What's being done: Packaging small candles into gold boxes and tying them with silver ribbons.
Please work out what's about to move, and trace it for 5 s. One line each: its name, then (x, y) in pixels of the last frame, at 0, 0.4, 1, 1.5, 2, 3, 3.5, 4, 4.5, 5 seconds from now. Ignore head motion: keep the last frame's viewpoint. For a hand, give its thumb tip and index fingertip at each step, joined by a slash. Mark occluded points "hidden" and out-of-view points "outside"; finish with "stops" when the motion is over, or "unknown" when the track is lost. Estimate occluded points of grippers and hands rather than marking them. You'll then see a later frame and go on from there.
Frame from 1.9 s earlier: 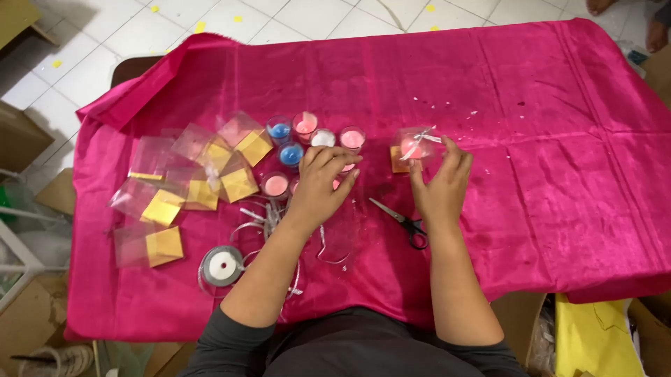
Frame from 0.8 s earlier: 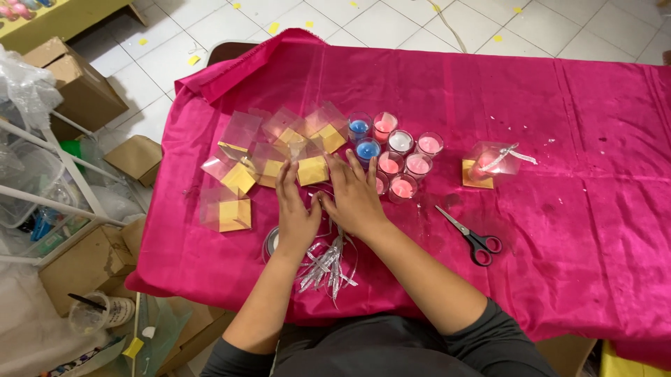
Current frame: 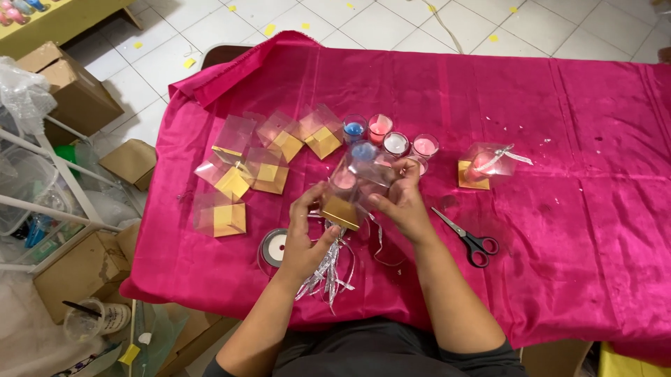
clear gift box with gold base: (349, 196) (373, 223) (393, 226) (405, 218) (402, 219) (389, 215) (393, 213) (400, 212) stops
pink candle in labeled glass: (416, 165) (416, 165) (416, 165) (416, 165) (416, 165) (408, 163) (423, 171) (459, 187) (429, 202) (423, 201)
left hand: (342, 228)/(323, 192) (369, 240)/(353, 201) (389, 250)/(400, 218) (399, 242)/(389, 213) (395, 243)/(393, 199) (386, 239)/(367, 204) (388, 236)/(373, 197) (395, 246)/(381, 193) (421, 242)/(402, 186) (418, 233)/(400, 181)
right hand: (369, 198)/(392, 165) (378, 228)/(378, 194) (402, 249)/(406, 218) (412, 234)/(427, 208) (426, 219)/(420, 209) (410, 186)/(414, 162) (410, 189)/(425, 183) (460, 186)/(450, 152) (428, 203)/(427, 181) (420, 212)/(417, 174)

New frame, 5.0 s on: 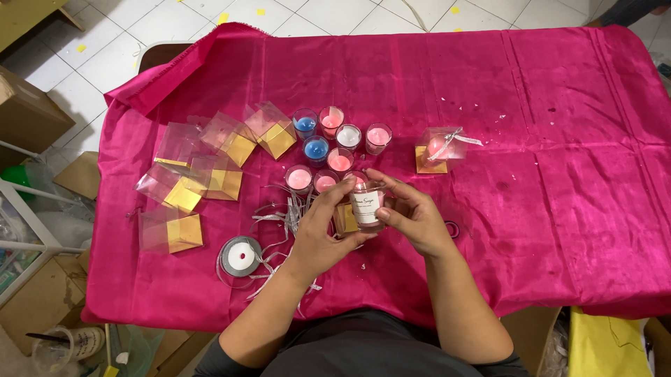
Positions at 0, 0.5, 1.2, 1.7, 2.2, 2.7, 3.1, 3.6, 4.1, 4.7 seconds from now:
pink candle in labeled glass: (367, 206) (371, 208) (372, 204) (397, 188) (365, 193) (366, 201) (361, 210) (357, 214) stops
left hand: (376, 234)/(352, 183) (376, 231)/(358, 189) (371, 230)/(355, 225) (358, 231)/(350, 201) (357, 231)/(352, 220) (355, 233)/(349, 222) (355, 234)/(346, 222) (357, 234)/(349, 218) (356, 236)/(354, 213) (356, 237)/(346, 220)
right hand: (377, 212)/(373, 173) (378, 218)/(375, 175) (380, 207)/(378, 172) (391, 206)/(409, 160) (363, 215)/(367, 161) (385, 214)/(356, 192) (381, 221)/(354, 201) (374, 215)/(359, 201) (367, 226)/(362, 199) (369, 230)/(371, 215)

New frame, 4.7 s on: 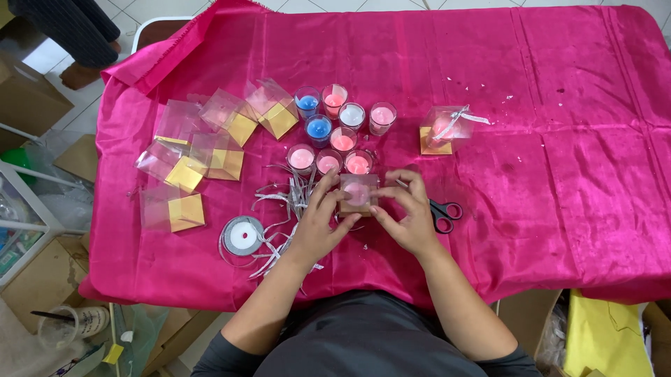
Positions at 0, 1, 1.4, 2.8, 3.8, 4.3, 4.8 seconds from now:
clear gift box with gold base: (358, 195) (369, 193) stops
bundle of silver ribbon strips: (299, 198) (301, 217) (300, 199) (300, 222) (304, 214) stops
left hand: (359, 214)/(349, 197) (323, 208)/(326, 196) (345, 233)/(349, 229) (305, 232)/(294, 218) (313, 220)/(294, 202) (311, 215)/(297, 199) (305, 217)/(289, 193)
right hand: (372, 207)/(374, 192) (394, 184)/(395, 180) (372, 220)/(383, 192) (323, 249)/(312, 239) (324, 235)/(323, 223) (334, 222)/(326, 224) (326, 233)/(313, 224)

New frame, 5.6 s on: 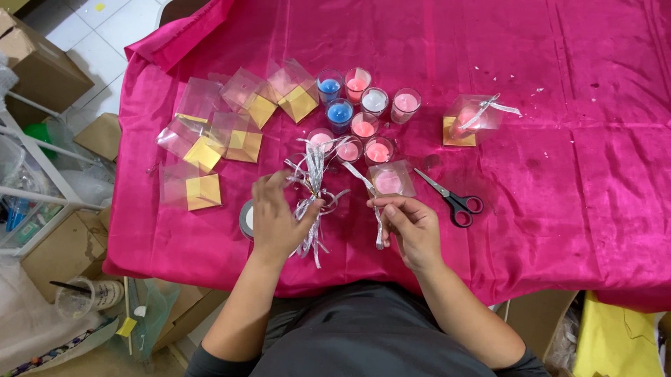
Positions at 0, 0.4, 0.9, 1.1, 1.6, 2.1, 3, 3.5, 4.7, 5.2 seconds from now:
bundle of silver ribbon strips: (315, 196) (339, 174) stops
single silver ribbon strip: (375, 199) (369, 195) (372, 189) (372, 187) (397, 173) (436, 197) (422, 205) (402, 196) (398, 188) (412, 221)
left hand: (323, 204)/(289, 174) (372, 189)/(372, 188) (362, 157)/(363, 162) (350, 152)/(353, 157) (343, 168)/(340, 171) (386, 216)/(361, 166) (383, 190)/(375, 178) (385, 187)/(379, 179) (387, 186)/(386, 179) (391, 191)/(393, 186)
right hand: (387, 205)/(377, 198) (370, 209)/(375, 196) (388, 215)/(387, 209) (395, 218)/(393, 213) (463, 175)/(460, 183) (465, 157)/(461, 160) (405, 207)/(404, 195) (400, 201)/(397, 193) (409, 182)/(408, 177) (400, 177)/(398, 175)

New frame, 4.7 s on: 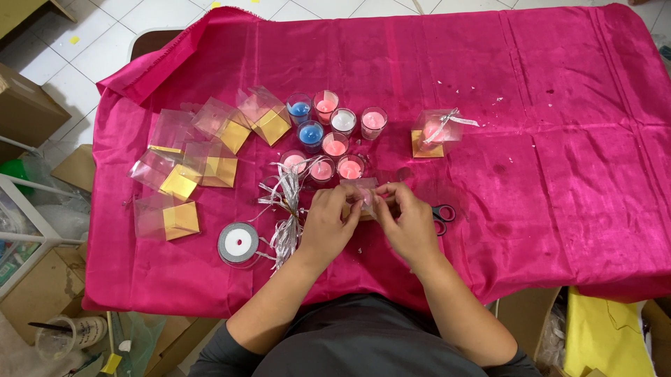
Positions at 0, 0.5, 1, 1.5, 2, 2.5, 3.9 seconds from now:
single silver ribbon strip: (369, 204) (384, 236) (386, 239) (378, 217) (363, 186) (357, 183) (358, 180)
left hand: (358, 203)/(356, 197) (362, 208)/(363, 204) (360, 213)/(366, 213) (353, 219)/(354, 210) (350, 176)/(353, 167) (352, 172)/(358, 167) (357, 175)/(363, 166)
right hand: (379, 198)/(378, 193) (370, 194)/(367, 192) (367, 206)/(366, 205) (377, 170)/(373, 170) (363, 191)/(372, 179) (356, 183)/(370, 171) (355, 183)/(361, 160)

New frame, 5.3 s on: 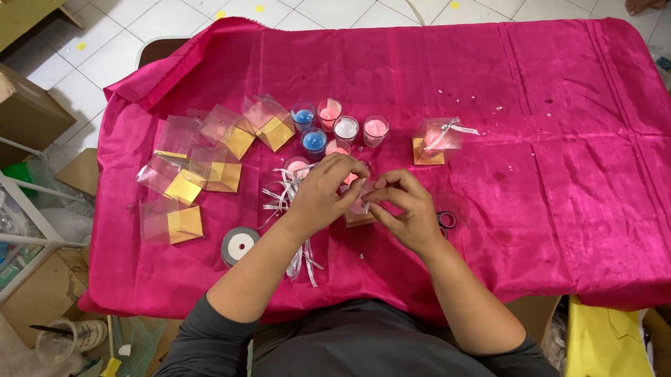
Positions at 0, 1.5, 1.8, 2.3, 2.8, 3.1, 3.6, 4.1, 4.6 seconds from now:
left hand: (361, 179)/(366, 176) (359, 211)/(362, 182) (358, 196)/(362, 187) (358, 178)/(361, 176) (357, 179)/(357, 177) (360, 177)/(360, 173) (363, 186)/(363, 175) (361, 200)/(363, 199) (363, 212)/(366, 198)
right hand: (368, 202)/(366, 198) (363, 188)/(366, 186) (364, 191)/(369, 185) (365, 200)/(371, 195) (367, 196)/(372, 183) (368, 186)/(371, 180) (365, 177)/(364, 172) (365, 181)/(365, 175) (367, 180)/(367, 177)

